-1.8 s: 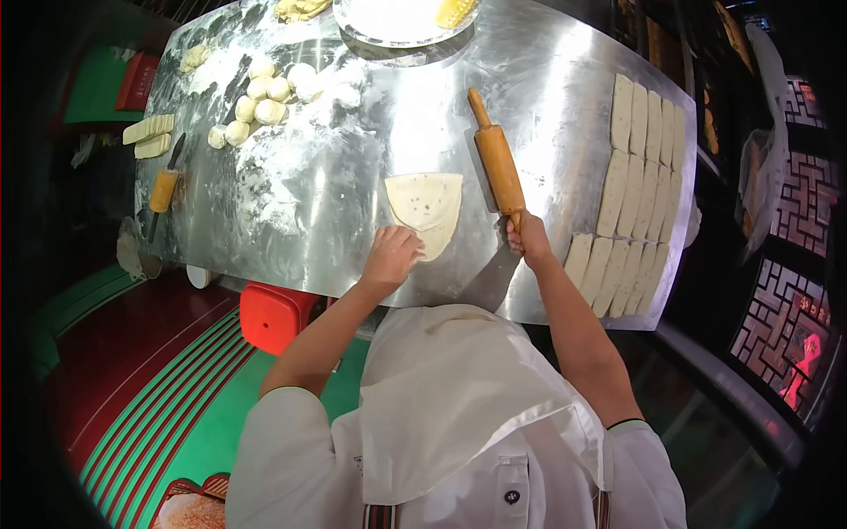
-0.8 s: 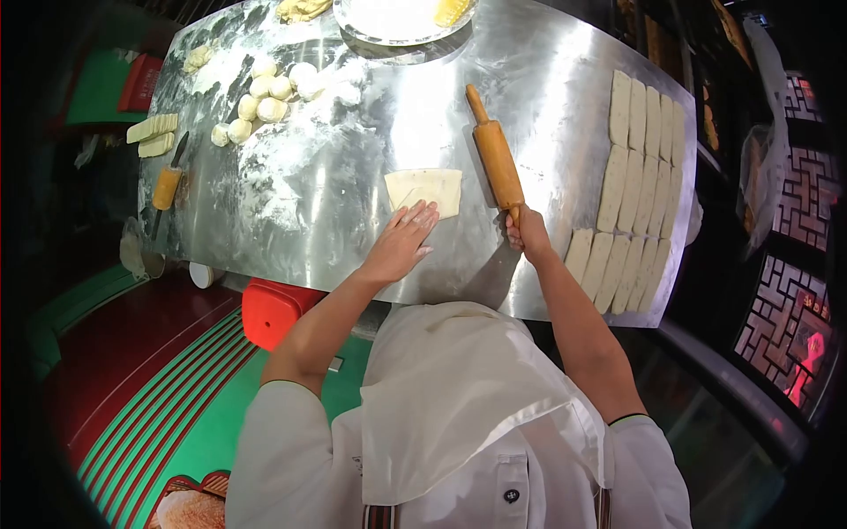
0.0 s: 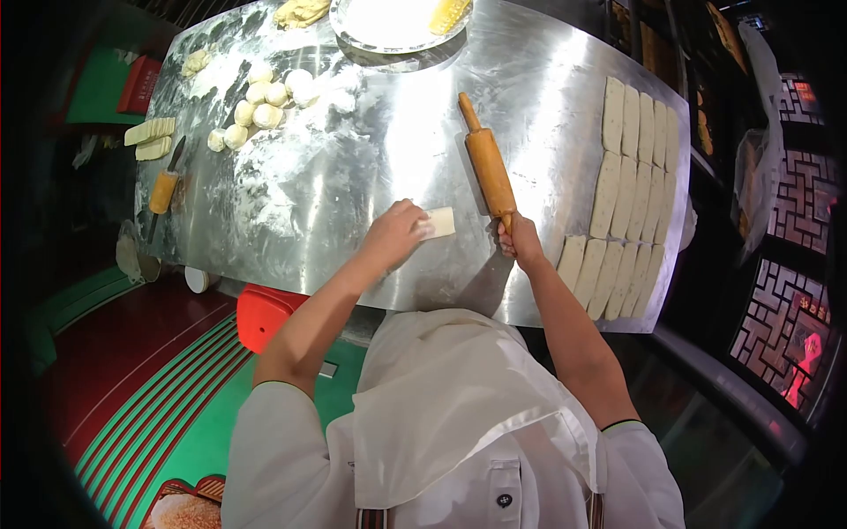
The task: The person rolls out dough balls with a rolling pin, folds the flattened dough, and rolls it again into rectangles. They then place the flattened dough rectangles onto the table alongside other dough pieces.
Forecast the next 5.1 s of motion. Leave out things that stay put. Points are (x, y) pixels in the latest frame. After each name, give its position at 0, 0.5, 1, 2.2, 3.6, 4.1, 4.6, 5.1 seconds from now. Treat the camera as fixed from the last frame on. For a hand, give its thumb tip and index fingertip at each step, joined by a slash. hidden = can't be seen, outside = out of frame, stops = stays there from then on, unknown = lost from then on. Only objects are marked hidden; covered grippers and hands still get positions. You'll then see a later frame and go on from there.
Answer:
large wooden rolling pin: (490, 172) (490, 171) (461, 189) (416, 250) (410, 173) (435, 260) (464, 152) (474, 149)
flat speckled dough piece: (426, 225) (424, 221) (405, 223) (405, 223) (405, 223) (405, 223) (407, 231) (429, 235)
left hand: (421, 224)/(422, 215) (432, 202)/(421, 177) (375, 236)/(364, 232) (360, 233)/(358, 246) (339, 142)/(336, 162) (364, 230)/(366, 238) (394, 196)/(392, 182) (390, 220)/(388, 210)
right hand: (511, 211)/(503, 232) (512, 208)/(504, 229) (504, 212)/(505, 226) (455, 214)/(465, 227) (444, 118)/(459, 135) (479, 240)/(489, 254) (487, 187)/(494, 169) (475, 249)/(479, 243)

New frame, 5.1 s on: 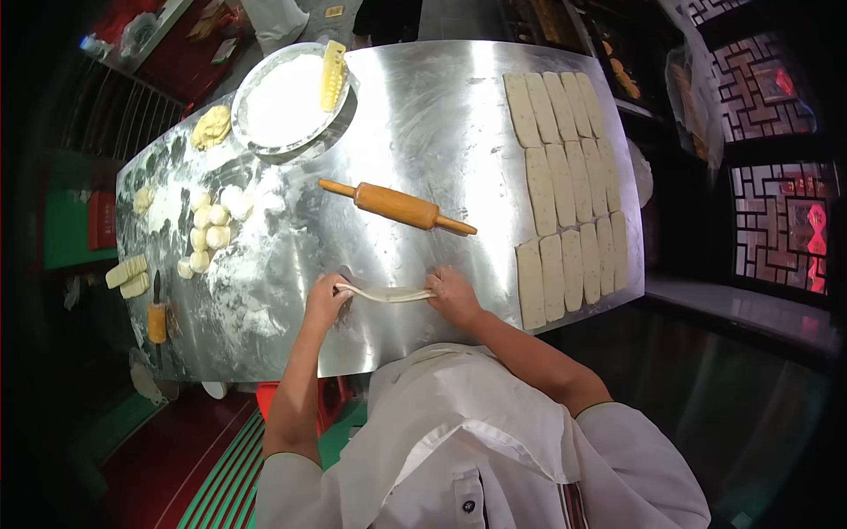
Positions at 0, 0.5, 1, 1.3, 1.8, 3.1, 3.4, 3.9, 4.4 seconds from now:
large wooden rolling pin: (396, 205) (396, 205) (396, 205) (396, 205) (396, 205) (393, 205) (402, 207) (409, 213) (373, 270)
flat speckled dough piece: (388, 295) (514, 198) stops
left hand: (348, 295)/(343, 287) (500, 167)/(491, 162) (517, 157)/(508, 152) (515, 157)/(509, 152) (514, 197)/(499, 173) (441, 346)/(451, 320) (364, 337)/(359, 308) (317, 282)/(298, 261) (371, 254)/(332, 241)
right hand: (429, 294)/(430, 288) (525, 237)/(524, 223) (526, 232)/(521, 223) (532, 240)/(530, 224) (557, 257)/(554, 247) (409, 236)/(415, 202) (431, 238)/(439, 217) (425, 252)/(438, 233) (393, 314)/(406, 294)

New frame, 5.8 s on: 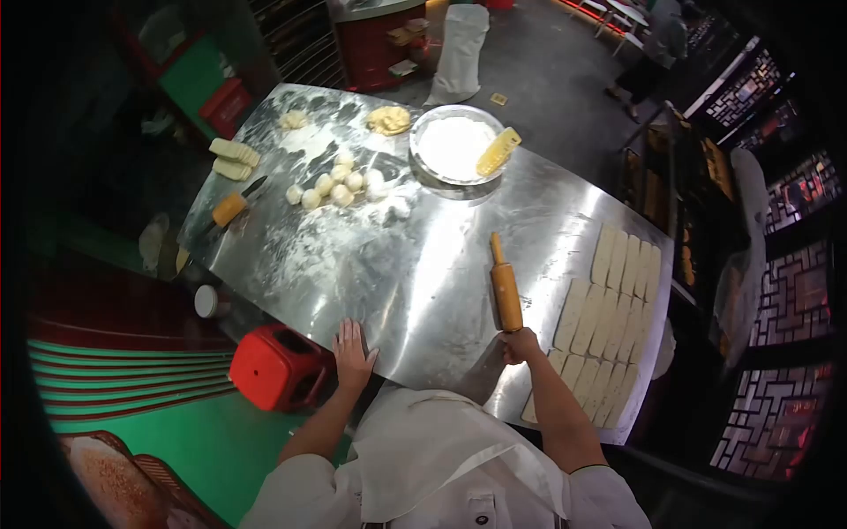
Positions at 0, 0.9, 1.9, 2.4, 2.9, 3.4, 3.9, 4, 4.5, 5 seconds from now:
large wooden rolling pin: (506, 296) (507, 293) (506, 289) (505, 290) (506, 289) (503, 289) (499, 290) (498, 293) (489, 292) (442, 300)
round floured dough piece: (375, 192) (374, 188) (371, 227) (368, 252) (418, 303) (431, 321) (433, 328) (432, 327) (429, 320) (427, 313)
left hand: (375, 352)/(355, 326) (378, 206)/(385, 190) (378, 236)/(373, 217) (374, 263)/(365, 243) (423, 317)/(428, 296) (440, 334)/(442, 318) (455, 334)/(454, 313) (455, 334)/(455, 307) (451, 317)/(452, 286) (409, 269)/(409, 243)
right hand: (499, 336)/(505, 346) (496, 330)/(502, 339) (498, 328)/(503, 337) (497, 332)/(504, 340) (498, 326)/(503, 336) (498, 326)/(503, 335) (495, 328)/(501, 338) (496, 330)/(503, 338) (497, 315)/(516, 318) (480, 286)/(487, 298)

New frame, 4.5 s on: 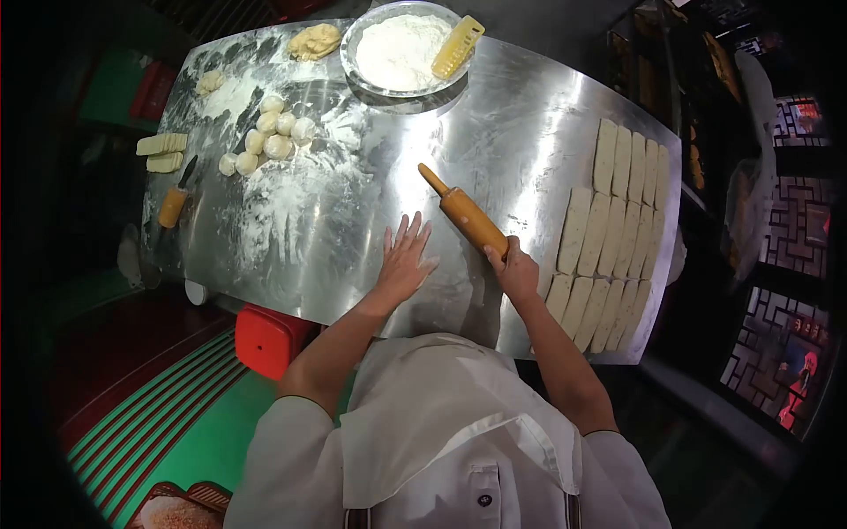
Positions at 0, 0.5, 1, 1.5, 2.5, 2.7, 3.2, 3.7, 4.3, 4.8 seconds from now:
large wooden rolling pin: (472, 222) (418, 242) (417, 256) (436, 285) (461, 252) stops
round floured dough piece: (407, 270) (403, 263) (403, 263) (379, 212) (300, 202) (315, 250) (368, 226) (403, 256) (416, 270) hidden
left hand: (432, 262)/(426, 225) (371, 213)/(365, 183) (372, 230)/(366, 200) (359, 207)/(352, 201) (295, 215)/(289, 207) (320, 279)/(317, 270) (375, 260)/(372, 251) (417, 252)/(408, 216) (435, 266)/(428, 229) unknown
right hand: (487, 250)/(510, 247) (461, 218)/(472, 229) (463, 232)/(470, 244) (478, 282)/(484, 292) (492, 275)/(487, 285) (486, 277)/(485, 283) (490, 274)/(487, 281) (479, 291)/(486, 276) (479, 286)/(485, 278) (488, 272)/(486, 280)

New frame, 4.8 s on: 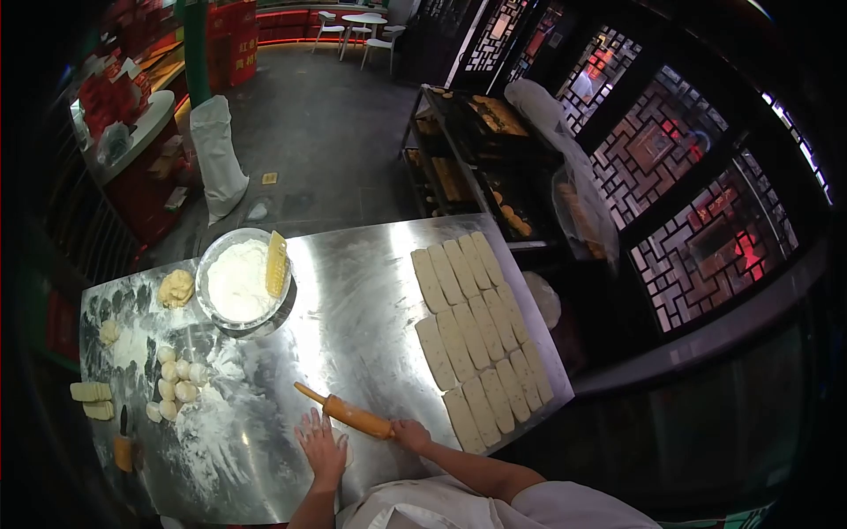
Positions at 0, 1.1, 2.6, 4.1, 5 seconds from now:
large wooden rolling pin: (357, 418) (351, 418) (324, 431) (319, 441) (334, 451)
round floured dough piece: hidden (334, 452) (315, 430) (315, 430) (311, 421)
right hand: (389, 424)/(394, 430) (384, 419)/(392, 429) (349, 399)/(362, 405) (341, 408)/(354, 414) (360, 428)/(370, 429)

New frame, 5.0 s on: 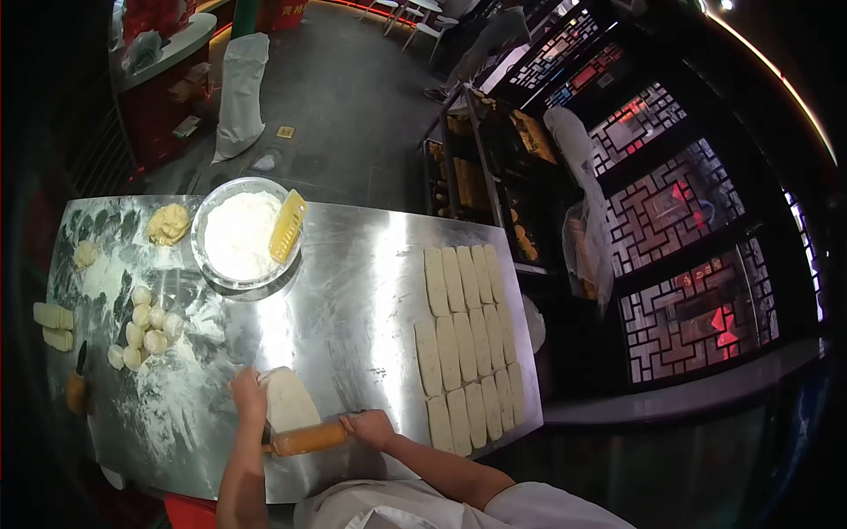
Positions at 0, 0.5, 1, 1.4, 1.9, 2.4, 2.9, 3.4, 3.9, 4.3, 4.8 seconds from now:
large wooden rolling pin: (308, 439) (346, 408) (344, 395) (344, 396) (345, 396) (340, 395) (301, 438) (274, 364) (320, 453) (279, 395) (288, 421)
round floured dough piece: (288, 402) (191, 404) (289, 415) (288, 414) (284, 412) (287, 412) (285, 405) stops
left hand: (260, 383)/(250, 374) (170, 409)/(170, 412) (308, 457)/(303, 451) (302, 419)/(285, 391) (325, 438)/(308, 408) (320, 437)/(312, 414) (254, 431)/(252, 437) (221, 345)/(219, 355) (288, 472)/(285, 468) (233, 388)/(233, 398) (247, 428)/(245, 431)
right hand: (341, 420)/(350, 422) (382, 421)/(383, 424) (371, 425)/(373, 418) (375, 423)/(376, 419) (375, 421)/(377, 419) (377, 414)/(378, 414) (333, 413)/(345, 421) (299, 318)/(313, 327) (351, 434)/(356, 434) (305, 358)/(317, 369) (318, 393)/(327, 399)

